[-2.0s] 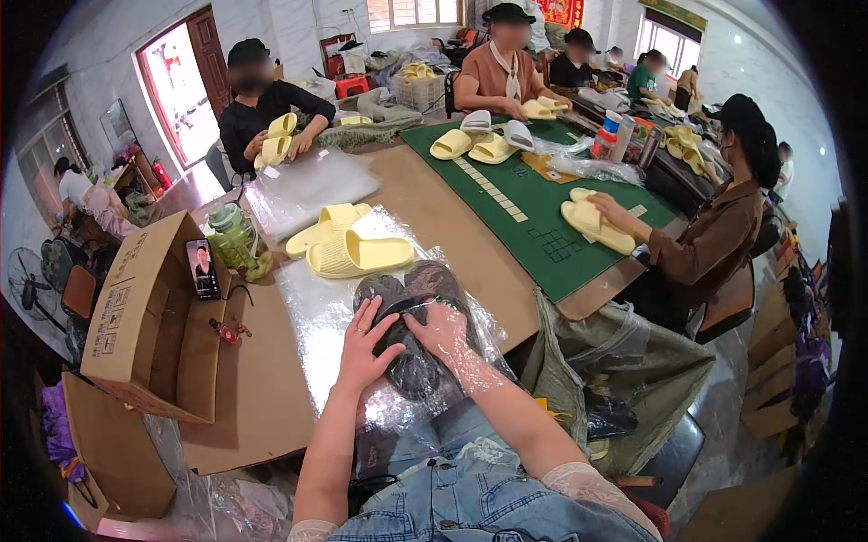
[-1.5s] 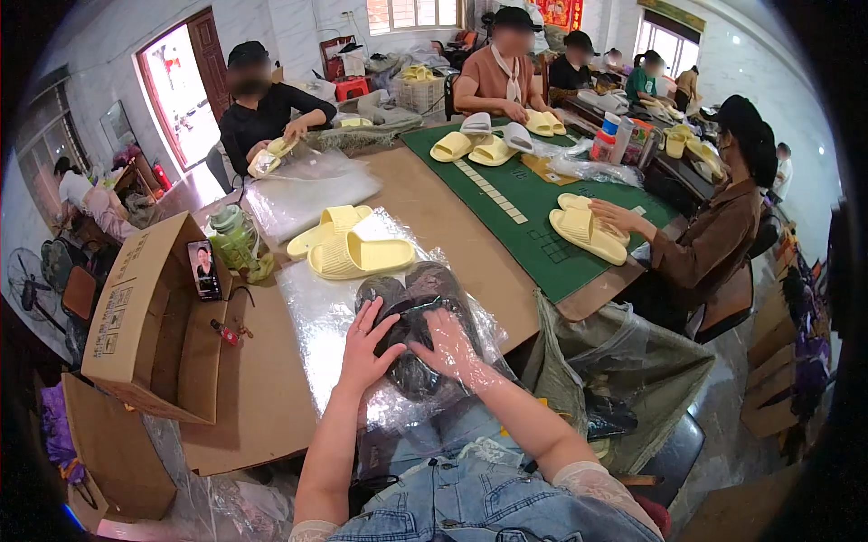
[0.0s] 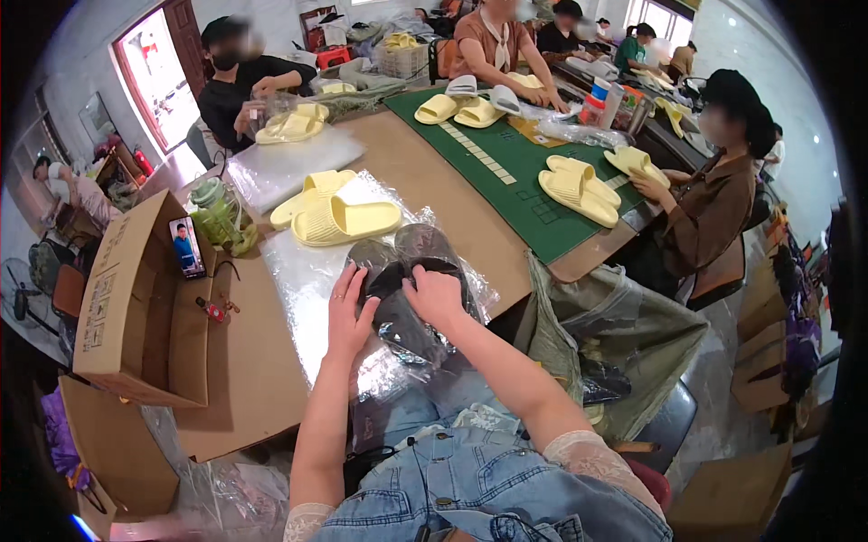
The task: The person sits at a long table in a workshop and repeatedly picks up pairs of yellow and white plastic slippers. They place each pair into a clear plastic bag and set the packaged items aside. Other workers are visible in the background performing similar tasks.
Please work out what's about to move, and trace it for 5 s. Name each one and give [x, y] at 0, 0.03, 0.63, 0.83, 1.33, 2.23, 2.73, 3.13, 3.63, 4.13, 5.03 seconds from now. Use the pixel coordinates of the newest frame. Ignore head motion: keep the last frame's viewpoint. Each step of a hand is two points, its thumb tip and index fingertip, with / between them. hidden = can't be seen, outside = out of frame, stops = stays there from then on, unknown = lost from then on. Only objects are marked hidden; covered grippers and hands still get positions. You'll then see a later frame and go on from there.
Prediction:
pair of black slippers: [408, 287] [410, 288] [563, 294] [626, 320] [600, 371] stops
clear plastic bag: [418, 306] [420, 307] [562, 318] [626, 336] [600, 373] hidden hidden hidden hidden hidden hidden
yellow slipper: [579, 198] [579, 198] [579, 198] [579, 198] [579, 198] [542, 209] [472, 255] [472, 255] [475, 256] [515, 314] [426, 362]
yellow slipper: [583, 179] [583, 179] [583, 179] [583, 179] [583, 179] [583, 179] [518, 205] [496, 225] [505, 225] [524, 270] [434, 296]
left hand: [373, 298]/[362, 271] [372, 297]/[361, 271] [371, 298]/[363, 283] [373, 300]/[365, 284] [372, 301]/[364, 287] [380, 307]/[370, 290] [379, 306]/[369, 289] [379, 307]/[370, 291] [378, 306]/[370, 289] [394, 338]/[379, 304] [419, 328]/[419, 313]
right hand: [405, 283]/[421, 281] [406, 282]/[421, 282] [568, 289]/[584, 293] [647, 301]/[658, 302] [617, 318]/[625, 315] [532, 230]/[532, 222] [519, 215]/[526, 202] [491, 236]/[494, 232] [486, 236]/[498, 238] [528, 291]/[531, 290] [426, 329]/[439, 324]

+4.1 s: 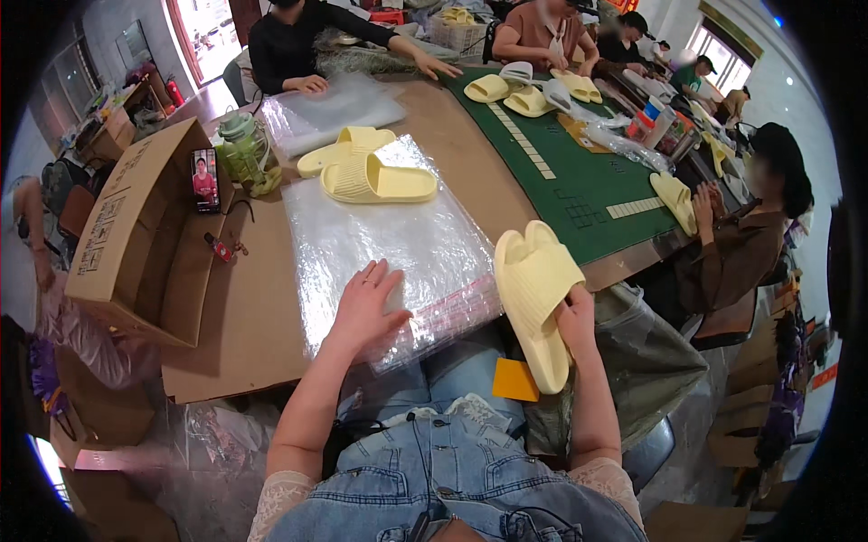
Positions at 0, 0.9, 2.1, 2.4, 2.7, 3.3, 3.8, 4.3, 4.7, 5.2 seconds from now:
yellow slipper: [530, 312] [432, 341] [420, 284] [421, 284] [420, 283] [415, 276] stops
yellow slipper: [556, 271] [462, 277] [470, 267] [472, 260] [471, 260] [468, 255] stops
clear plastic bag: [393, 257] [404, 272] [450, 300] [447, 292] [446, 293] [444, 283] [444, 279] stops
left hand: [405, 310]/[396, 273] [436, 306]/[439, 291] [412, 303]/[403, 249] [406, 297]/[396, 249] [398, 283]/[389, 251] [394, 281]/[387, 253] [383, 274]/[380, 253] stops
right hand: [549, 292]/[551, 292] [440, 308]/[454, 305] [496, 425]/[476, 415] [444, 281]/[464, 282] [438, 301]/[466, 292] [431, 259]/[446, 259] stops

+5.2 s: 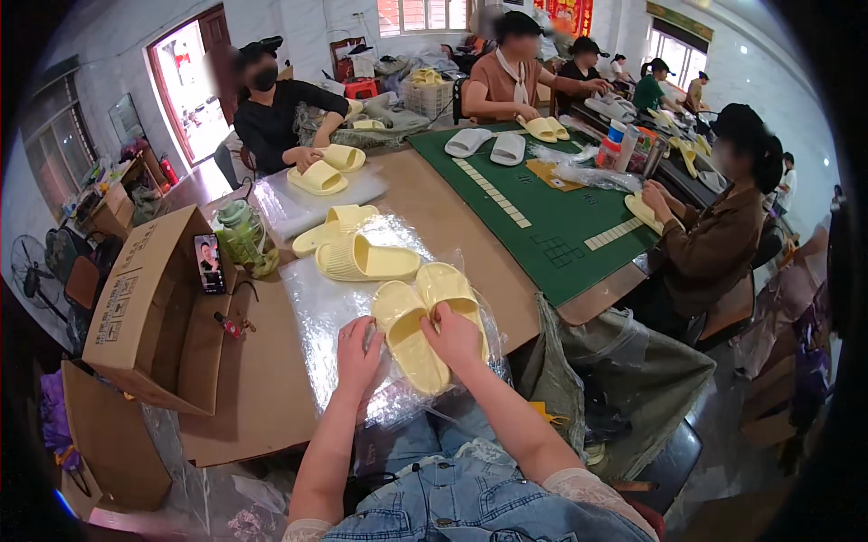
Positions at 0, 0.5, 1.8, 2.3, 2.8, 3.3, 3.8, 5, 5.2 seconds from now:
left hand: [379, 337]/[371, 320] [383, 334]/[374, 322] [237, 321]/[238, 322] [265, 308]/[262, 306] [470, 508]/[496, 501] outside [436, 340]/[436, 314] [378, 335]/[371, 310] [378, 336]/[372, 310]

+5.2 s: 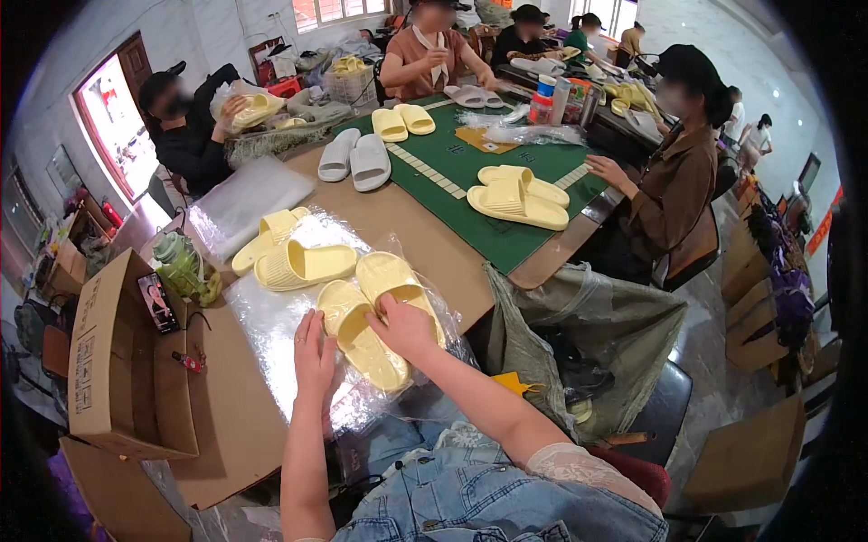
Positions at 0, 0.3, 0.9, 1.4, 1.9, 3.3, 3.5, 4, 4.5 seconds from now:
yellow slipper: [364, 335] [363, 335] [362, 336] [364, 333] [517, 304] hidden hidden hidden hidden
yellow slipper: [400, 297] [399, 297] [399, 297] [401, 295] [551, 254] hidden hidden hidden hidden
clear plastic bag: [391, 325] [390, 325] [389, 326] [391, 326] [532, 306] hidden hidden hidden hidden
pair of yellow slippers: [518, 198] [518, 198] [518, 198] [518, 198] [518, 198] [504, 208] [482, 227] [443, 263] [435, 271]
left hand: [331, 339]/[319, 314] [331, 338]/[319, 314] [332, 339]/[319, 315] [320, 337]/[307, 313] [328, 334]/[307, 313] [347, 348]/[332, 329] stops
right hand: [370, 316]/[386, 310] [369, 315]/[385, 311] [371, 315]/[387, 312] [375, 311]/[387, 311] [541, 285]/[555, 287] [505, 213]/[515, 210] [486, 227]/[495, 228] [441, 252]/[459, 255] [435, 269]/[451, 264]

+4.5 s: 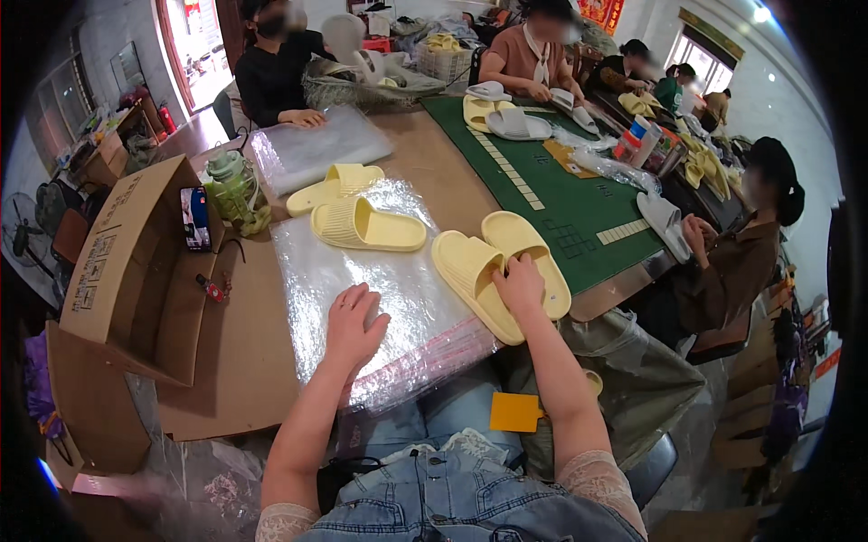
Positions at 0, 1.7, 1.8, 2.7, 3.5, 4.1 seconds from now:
pair of yellow slippers: [500, 275] [501, 286] [502, 287] [457, 376] [431, 337] [431, 319]
clear plastic bag: [380, 298] [380, 298] [380, 298] [389, 304] [436, 358] [434, 343]
left hand: [385, 319]/[376, 297] [402, 347]/[395, 319] [400, 345]/[395, 320] [393, 325]/[393, 319] [476, 452]/[499, 433] [427, 346]/[427, 298]
right hand: [494, 271]/[510, 271] [512, 287]/[516, 298] [512, 287]/[515, 298] [480, 375]/[482, 367] [433, 343]/[449, 344] [426, 318]/[440, 314]

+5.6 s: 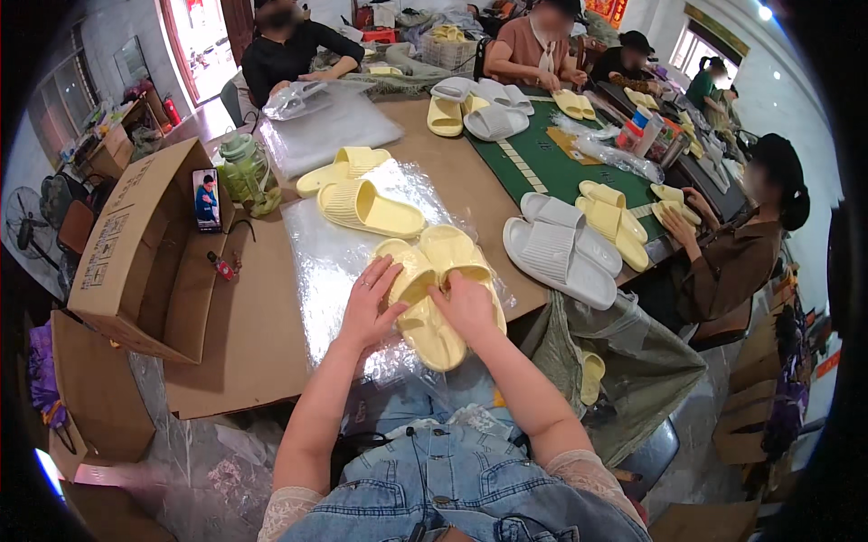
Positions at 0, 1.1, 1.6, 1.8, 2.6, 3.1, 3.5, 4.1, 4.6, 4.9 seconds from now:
pair of yellow slippers: [437, 293] [628, 406] [570, 359] hidden hidden hidden hidden hidden hidden hidden
clear plastic bag: [439, 309] [625, 410] [569, 365] hidden hidden hidden hidden hidden hidden hidden
pair of white slippers: [563, 248] [563, 248] [563, 248] [563, 248] [553, 251] [473, 274] [434, 294] [484, 274] stops
left hand: [407, 304]/[399, 266] [385, 287]/[376, 269] [387, 290]/[377, 270] [385, 292]/[372, 272] [392, 294]/[378, 272] [395, 292]/[380, 270] [396, 292]/[383, 268] [412, 324]/[393, 280] [400, 316]/[399, 294] [391, 311]/[393, 294]
right hand: [431, 288]/[451, 289] [625, 390]/[634, 386] [541, 358]/[543, 358] [586, 332]/[586, 333] [566, 246]/[568, 241] [492, 267]/[503, 266] [447, 291]/[460, 285] [486, 265]/[502, 263] stops

